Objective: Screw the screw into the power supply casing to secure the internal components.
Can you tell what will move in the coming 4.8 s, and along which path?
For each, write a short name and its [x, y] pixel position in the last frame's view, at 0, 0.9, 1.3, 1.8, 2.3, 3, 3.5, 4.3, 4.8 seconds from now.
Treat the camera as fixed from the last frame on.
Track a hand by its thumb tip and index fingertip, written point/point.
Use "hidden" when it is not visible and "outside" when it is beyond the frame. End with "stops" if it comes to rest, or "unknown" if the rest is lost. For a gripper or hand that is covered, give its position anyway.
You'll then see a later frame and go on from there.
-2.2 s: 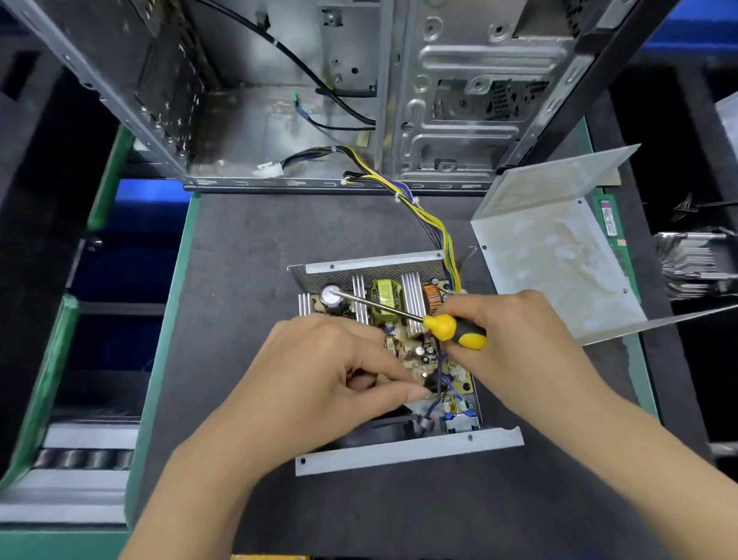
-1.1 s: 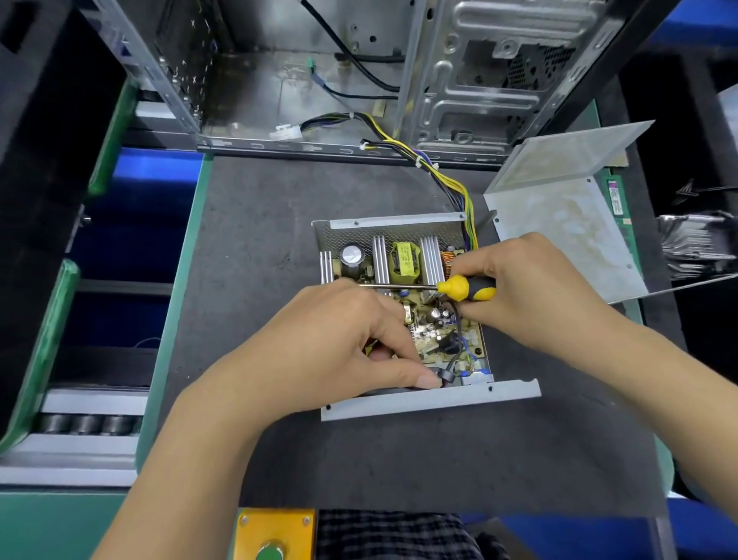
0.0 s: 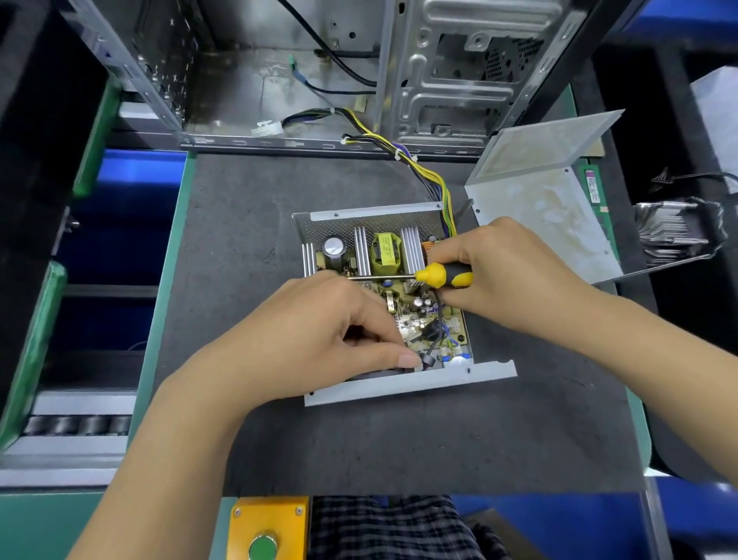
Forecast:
yellow and black screwdriver: [428, 275] [496, 211] [506, 205] [508, 206] [507, 206] [512, 229] [470, 266] [485, 210] [474, 203]
black cooling fan with cable: [375, 371] [380, 365] [388, 362] [389, 363] [391, 365] [393, 366] [393, 366] [382, 364] [384, 363]
left hand: [430, 358]/[416, 365] [438, 298]/[430, 308] [444, 301]/[431, 313] [444, 299]/[433, 311] [453, 301]/[455, 324] [457, 334]/[455, 324] [444, 334]/[444, 327] [424, 322]/[418, 323] [441, 307]/[447, 318]
right hand: [443, 288]/[448, 296] [460, 248]/[451, 247] [456, 244]/[442, 252] [445, 240]/[437, 232] [438, 248]/[464, 252] [462, 245]/[455, 258] [473, 279]/[453, 274] [463, 253]/[468, 245] [448, 240]/[452, 238]

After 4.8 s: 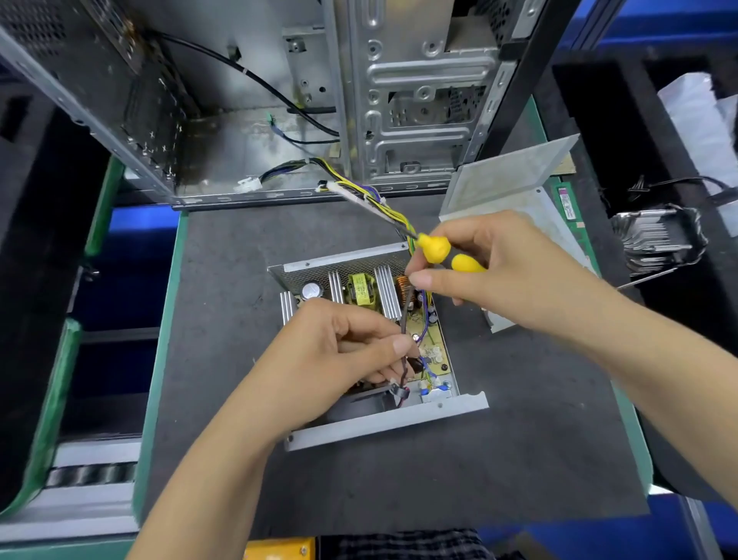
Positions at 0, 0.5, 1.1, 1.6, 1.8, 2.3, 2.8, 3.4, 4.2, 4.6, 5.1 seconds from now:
yellow and black screwdriver: [430, 245] [439, 279] [418, 292] [421, 307] [418, 305] [425, 295] [411, 298] [421, 315] [410, 305] [410, 301] [412, 309]
black cooling fan with cable: [357, 404] [374, 405] [375, 403] hidden hidden hidden hidden [372, 399] stops
left hand: [409, 345]/[417, 354] [419, 352]/[429, 358] [402, 350]/[397, 377] [387, 341]/[386, 367] [387, 341]/[387, 364] [395, 342]/[392, 362] [386, 342]/[384, 362] [386, 343]/[388, 359] [389, 344]/[393, 361] [387, 339]/[388, 360] [397, 342]/[395, 362]
right hand: [410, 280]/[413, 279] [452, 322]/[447, 314] [409, 320]/[423, 313] [415, 325]/[408, 320] [416, 321]/[418, 319] [411, 325]/[424, 315] [412, 311]/[421, 317] [413, 324]/[427, 324] [413, 317]/[420, 318] [413, 313]/[418, 315] [411, 322]/[417, 326]

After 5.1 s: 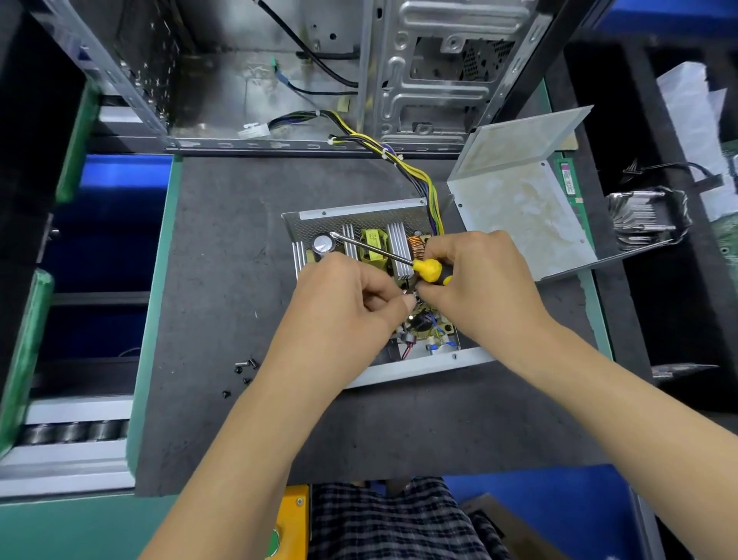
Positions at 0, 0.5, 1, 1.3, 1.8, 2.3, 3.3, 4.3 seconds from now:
yellow and black screwdriver: [424, 268] [432, 283] [431, 274] [428, 271] [427, 269] [439, 267] [432, 271] [434, 282]
black cooling fan with cable: [383, 354] [392, 357] [393, 359] [392, 357] [391, 354] [395, 354] [357, 344] [358, 350]
left hand: [411, 298]/[410, 316] [416, 305]/[412, 325] [415, 304]/[408, 326] [415, 299]/[408, 321] [396, 285]/[410, 295] [401, 288]/[429, 297] [381, 328]/[383, 319] [394, 340]/[391, 333]
right hand: [421, 282]/[430, 284] [437, 296]/[435, 287] [430, 285]/[432, 283] [424, 278]/[433, 284] [414, 286]/[415, 275] [421, 288]/[427, 280] [412, 275]/[440, 285] [430, 284]/[428, 289]

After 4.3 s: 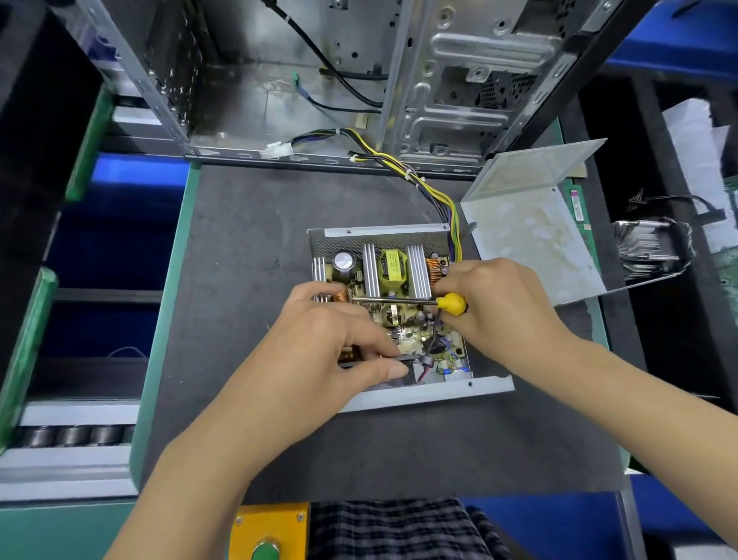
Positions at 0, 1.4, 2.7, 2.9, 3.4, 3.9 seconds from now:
yellow and black screwdriver: [447, 303] [446, 300] [450, 301] [448, 300] [484, 285] [520, 294]
black cooling fan with cable: [375, 369] [370, 382] [373, 382] [376, 382] [375, 379] [384, 388]
left hand: [412, 362]/[408, 354] [406, 377]/[392, 385] [410, 380]/[386, 386] [411, 382]/[387, 388] [403, 342]/[406, 338] [450, 297]/[467, 287]
right hand: [443, 305]/[441, 309] [431, 308]/[437, 297] [434, 313]/[447, 308] [434, 314]/[445, 308] [470, 293]/[457, 288] [474, 292]/[453, 288]

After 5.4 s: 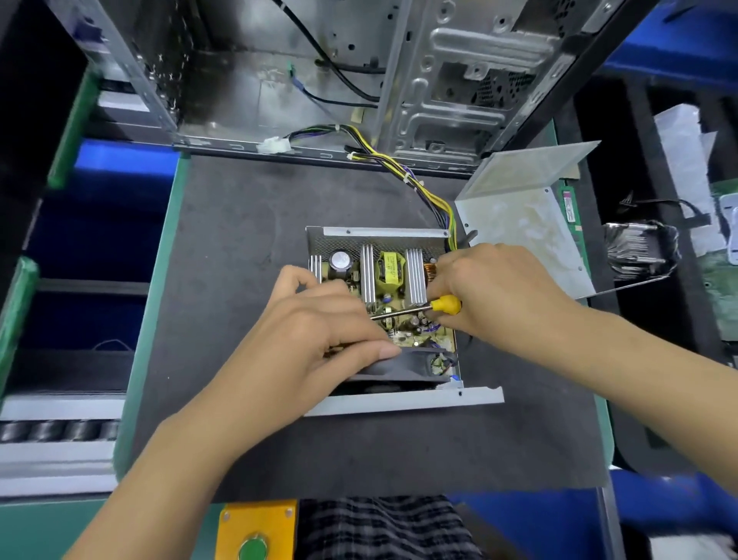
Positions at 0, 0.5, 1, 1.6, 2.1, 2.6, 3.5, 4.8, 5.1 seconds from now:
yellow and black screwdriver: [443, 305] [438, 289] [435, 294] [435, 297] [492, 256] [515, 268] [507, 291] [455, 304] [457, 305]
black cooling fan with cable: [392, 368] [390, 371] [392, 370] [402, 372] [393, 380] [377, 307] [393, 190] [442, 180] [440, 181]
left hand: [405, 345]/[389, 356] [398, 354]/[391, 358] [400, 350]/[392, 357] [417, 358]/[406, 361] [409, 383]/[394, 372] [394, 273]/[387, 281] [452, 227]/[437, 143] [454, 214]/[495, 140] [448, 212]/[491, 136]
right hand: [426, 307]/[424, 306] [432, 305]/[461, 307] [431, 308]/[459, 311] [427, 307]/[443, 314] [456, 274]/[453, 273] [493, 291]/[478, 307] [453, 299]/[460, 305] [416, 304]/[436, 313] [433, 315]/[439, 315]

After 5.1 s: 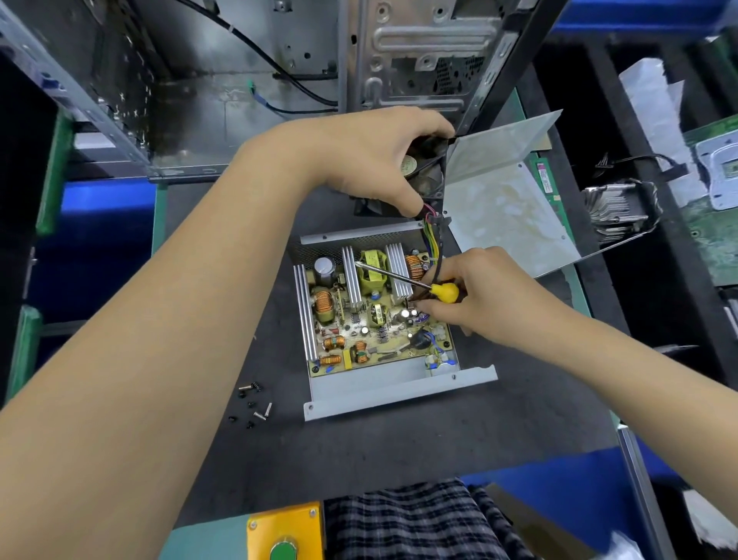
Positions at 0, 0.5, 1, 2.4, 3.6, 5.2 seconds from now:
yellow and black screwdriver: [443, 291] [443, 292] [448, 292] [439, 292] [486, 249] [448, 298]
black cooling fan with cable: [407, 173] [407, 174] [407, 173] [404, 176] [348, 200] [342, 327]
left hand: [419, 202]/[450, 122] [417, 208]/[449, 127] [419, 208]/[447, 124] [412, 207]/[442, 123] [414, 225]/[369, 136] [373, 347]/[367, 305]
right hand: [421, 304]/[427, 303] [411, 302]/[404, 287] [416, 303]/[415, 298] [412, 295]/[420, 297] [434, 272]/[444, 276] [442, 311]/[447, 307]

